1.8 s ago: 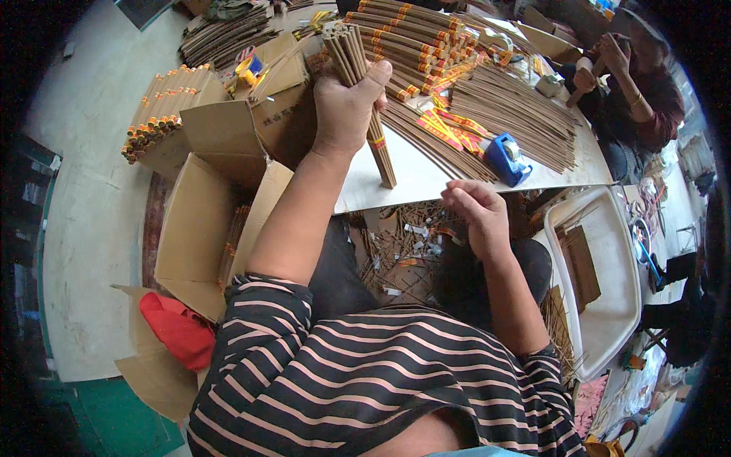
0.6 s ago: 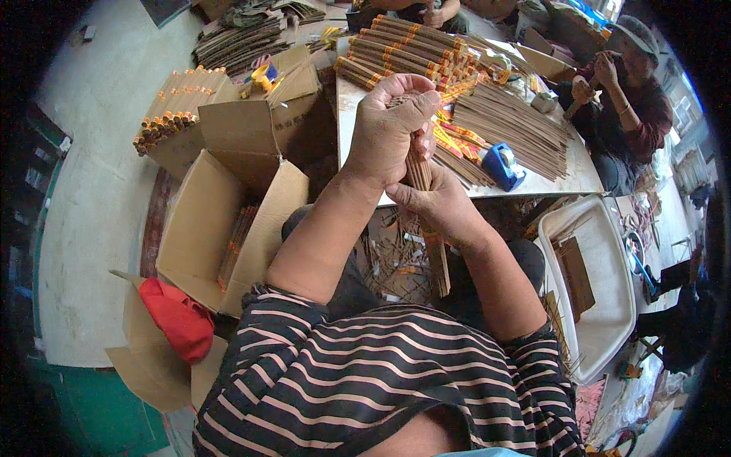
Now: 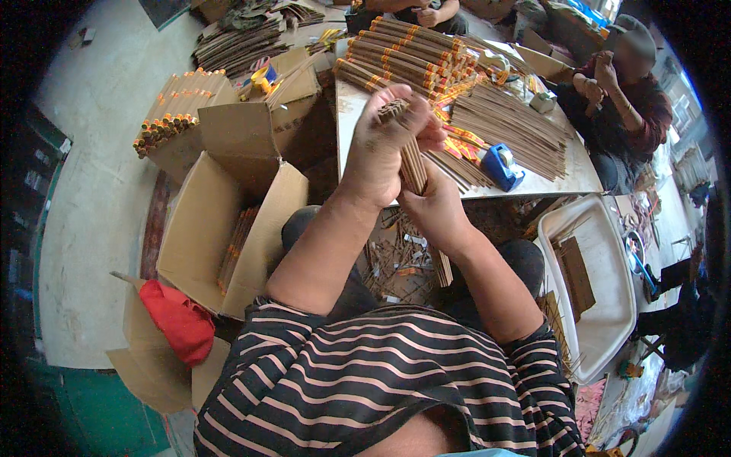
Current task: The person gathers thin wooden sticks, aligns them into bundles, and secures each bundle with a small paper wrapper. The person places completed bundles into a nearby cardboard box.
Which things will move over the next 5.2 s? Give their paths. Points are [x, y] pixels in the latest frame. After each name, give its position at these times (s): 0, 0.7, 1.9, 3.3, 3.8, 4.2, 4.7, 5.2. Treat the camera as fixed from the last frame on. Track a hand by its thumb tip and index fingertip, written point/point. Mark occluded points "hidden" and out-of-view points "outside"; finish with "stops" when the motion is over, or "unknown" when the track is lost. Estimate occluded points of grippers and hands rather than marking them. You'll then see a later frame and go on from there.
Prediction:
bundle of thin wooden sticks: [417, 183] [416, 179] [424, 123] [381, 317] [404, 267] [392, 234] [387, 230] [392, 240]
red and yellow paper wrapper: [463, 135] [463, 135] [463, 135] [463, 135] [463, 135] [463, 135] [458, 123] [449, 123]
left hand: [421, 103]/[411, 91] [442, 111]/[434, 104] [436, 108]/[419, 51] [427, 273]/[431, 291] [421, 248]/[423, 272] [399, 221]/[405, 244] [392, 216]/[400, 240] [396, 224]/[405, 249]
right hand: [395, 187]/[401, 177] [384, 191]/[387, 167] [380, 182]/[381, 135] [436, 283]/[428, 262] [425, 260]/[419, 242] [462, 137]/[468, 128] [462, 128]/[471, 134] [454, 128]/[459, 138]

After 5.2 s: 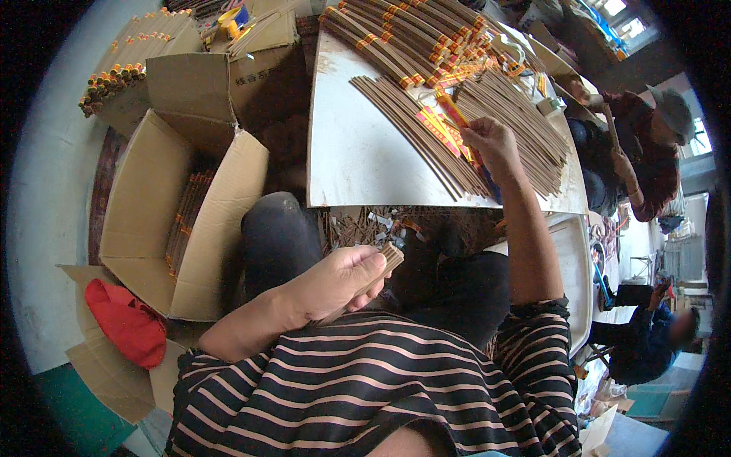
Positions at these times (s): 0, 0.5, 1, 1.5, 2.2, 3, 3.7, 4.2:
bundle of thin wooden sticks: [375, 270] [368, 254] [365, 246] [365, 250] [368, 262] [326, 342] [330, 361] [332, 360]
red and yellow paper wrapper: hidden [461, 142] [447, 132] [468, 157] [475, 140] [392, 278] [422, 308] [400, 283]
red and yellow paper wrapper: [453, 112] [467, 113] [473, 114] stops
left hand: [384, 254]/[388, 278] [377, 242]/[379, 264] [370, 232]/[378, 258] [372, 236]/[377, 262] [378, 250]/[381, 273] [373, 279]/[388, 268] [387, 299]/[398, 299] [394, 299]/[403, 302]
right hand: [463, 123]/[463, 135] [475, 114]/[482, 124] [437, 137]/[443, 131] [444, 123]/[449, 125] [466, 105]/[480, 126] [392, 292]/[393, 283] [434, 325]/[432, 329] [416, 302]/[414, 315]

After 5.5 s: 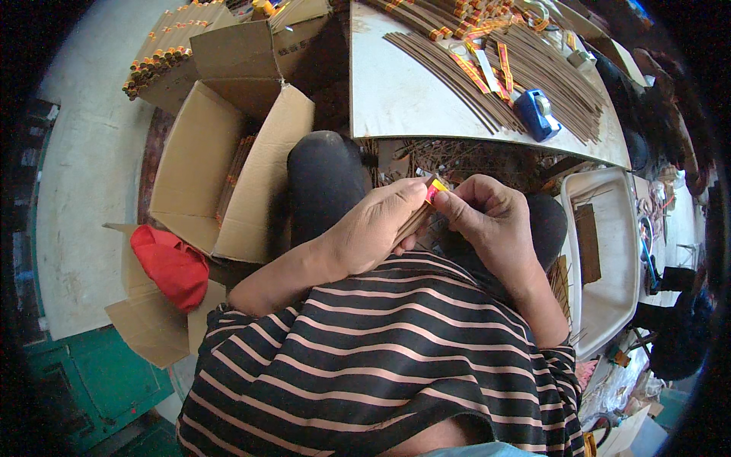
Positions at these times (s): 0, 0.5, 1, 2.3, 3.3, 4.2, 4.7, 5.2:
bundle of thin wooden sticks: [397, 238] [398, 233] [409, 228] [446, 244] [443, 238] [447, 217] [454, 232] [448, 254]
red and yellow paper wrapper: [435, 190] [442, 188] [440, 188] [471, 220] [469, 216] [464, 202] [475, 225] [473, 232]
left hand: [421, 187]/[442, 205] [430, 186]/[442, 214] [429, 183]/[438, 210] [469, 226]/[459, 173] [466, 219]/[439, 170] [456, 208]/[428, 150] [470, 232]/[444, 165] [475, 240]/[454, 178]
right hand: [440, 198]/[446, 207] [440, 203]/[453, 210] [440, 196]/[457, 192] [471, 241]/[458, 228] [464, 237]/[484, 239] [461, 218]/[460, 218] [473, 241]/[464, 217] [480, 241]/[469, 226]

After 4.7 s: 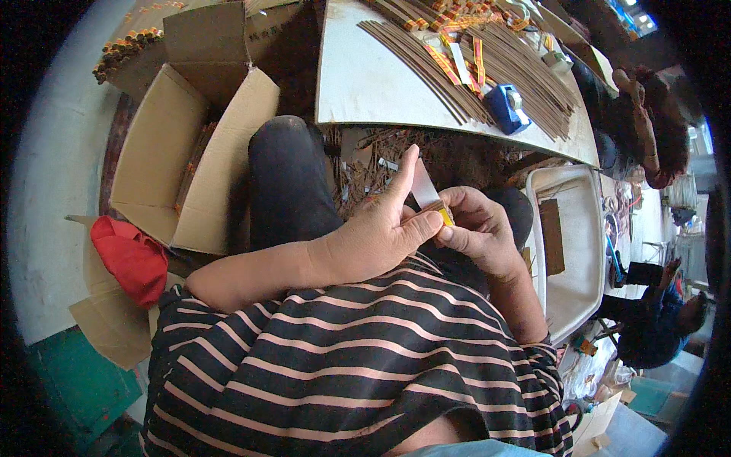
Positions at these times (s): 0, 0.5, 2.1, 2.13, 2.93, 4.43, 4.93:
bundle of thin wooden sticks: [420, 219] [414, 241] [390, 251] [390, 249] [383, 216] [467, 128] [468, 114]
red and yellow paper wrapper: [442, 213] [440, 219] [441, 233] [441, 232] [418, 186] [506, 90] [515, 75]
left hand: [437, 219]/[411, 152] [443, 228]/[421, 165] [436, 210]/[437, 192] [434, 207]/[434, 188] [412, 173]/[417, 189] [508, 80]/[501, 105] [514, 65]/[511, 80]
right hand: [441, 229]/[431, 204] [448, 229]/[436, 214] [448, 239]/[447, 232] [450, 236]/[448, 227] [423, 199]/[427, 202] [535, 117]/[528, 112] [513, 119]/[512, 126]

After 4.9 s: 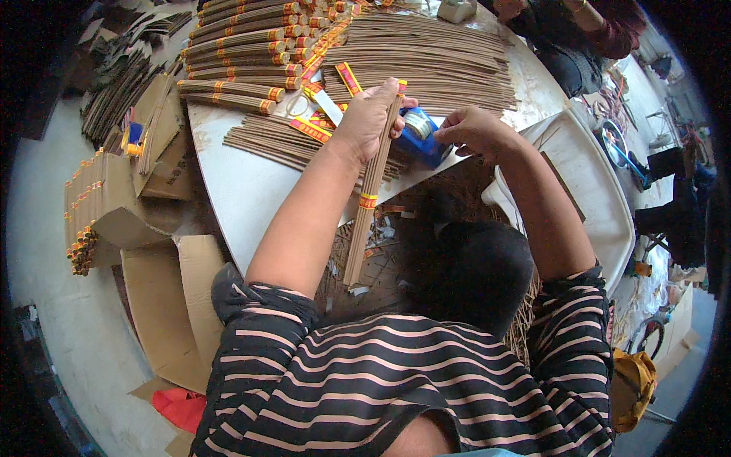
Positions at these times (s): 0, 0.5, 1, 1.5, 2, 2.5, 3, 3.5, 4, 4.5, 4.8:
bundle of thin wooden sticks: [372, 181] [370, 178] [369, 179] [350, 190] [299, 381] [299, 393] [304, 393] [307, 401] [323, 404] [323, 393] [320, 396]
red and yellow paper wrapper: [401, 87] [401, 86] [401, 87] [404, 74] [362, 298] [352, 311] [352, 306] [348, 319] [355, 344] [359, 330] [353, 323]
piece of clear tape: hidden [442, 140] [447, 148] [475, 163] [372, 308] hidden hidden hidden hidden hidden hidden
left hand: [391, 76]/[402, 95] [394, 75]/[403, 92] [395, 77]/[402, 94] [393, 64]/[404, 84] [343, 285]/[366, 294] [338, 319]/[362, 319] [340, 316]/[365, 322] [320, 331]/[359, 334] [314, 380]/[364, 273] [321, 368]/[359, 275] [327, 350]/[332, 255]
right hand: [435, 136]/[440, 140] [458, 145]/[458, 148] [450, 148]/[452, 156] [479, 163]/[480, 169] [378, 322]/[387, 311] [361, 333]/[378, 317] [362, 325]/[388, 307] [350, 335]/[381, 309] [361, 359]/[352, 325] [370, 316]/[345, 293] [357, 352]/[329, 304]

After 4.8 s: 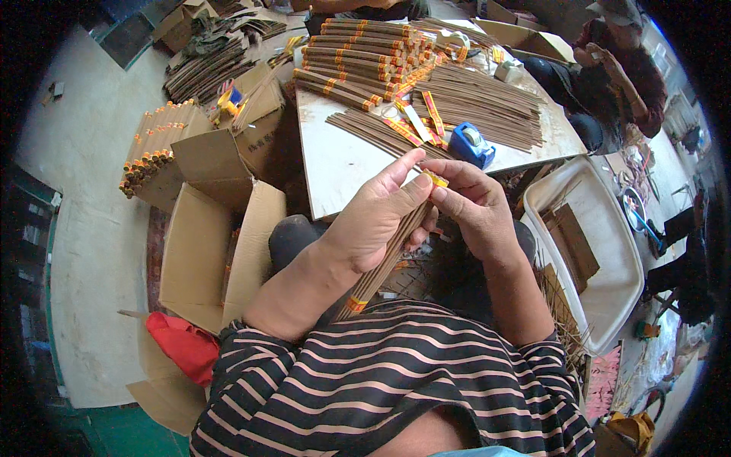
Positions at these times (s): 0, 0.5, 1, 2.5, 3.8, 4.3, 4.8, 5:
bundle of thin wooden sticks: [383, 263] [385, 266] [387, 260] [430, 161] [331, 129] [332, 149] [372, 179] [391, 228]
red and yellow paper wrapper: [435, 182] [432, 175] [437, 188] [307, 183] hidden hidden hidden hidden
left hand: [423, 176]/[424, 157] [419, 170]/[439, 166] [422, 168]/[446, 167] [311, 167]/[334, 166] [344, 76]/[329, 85] [357, 99]/[344, 117] [402, 186]/[391, 152] [418, 244]/[421, 215]
right hand: [437, 190]/[424, 166] [428, 179]/[428, 170] [443, 191]/[431, 169] [425, 150]/[418, 136] [324, 162]/[324, 149] [322, 180]/[320, 167] [374, 192]/[388, 129] [382, 213]/[395, 203]

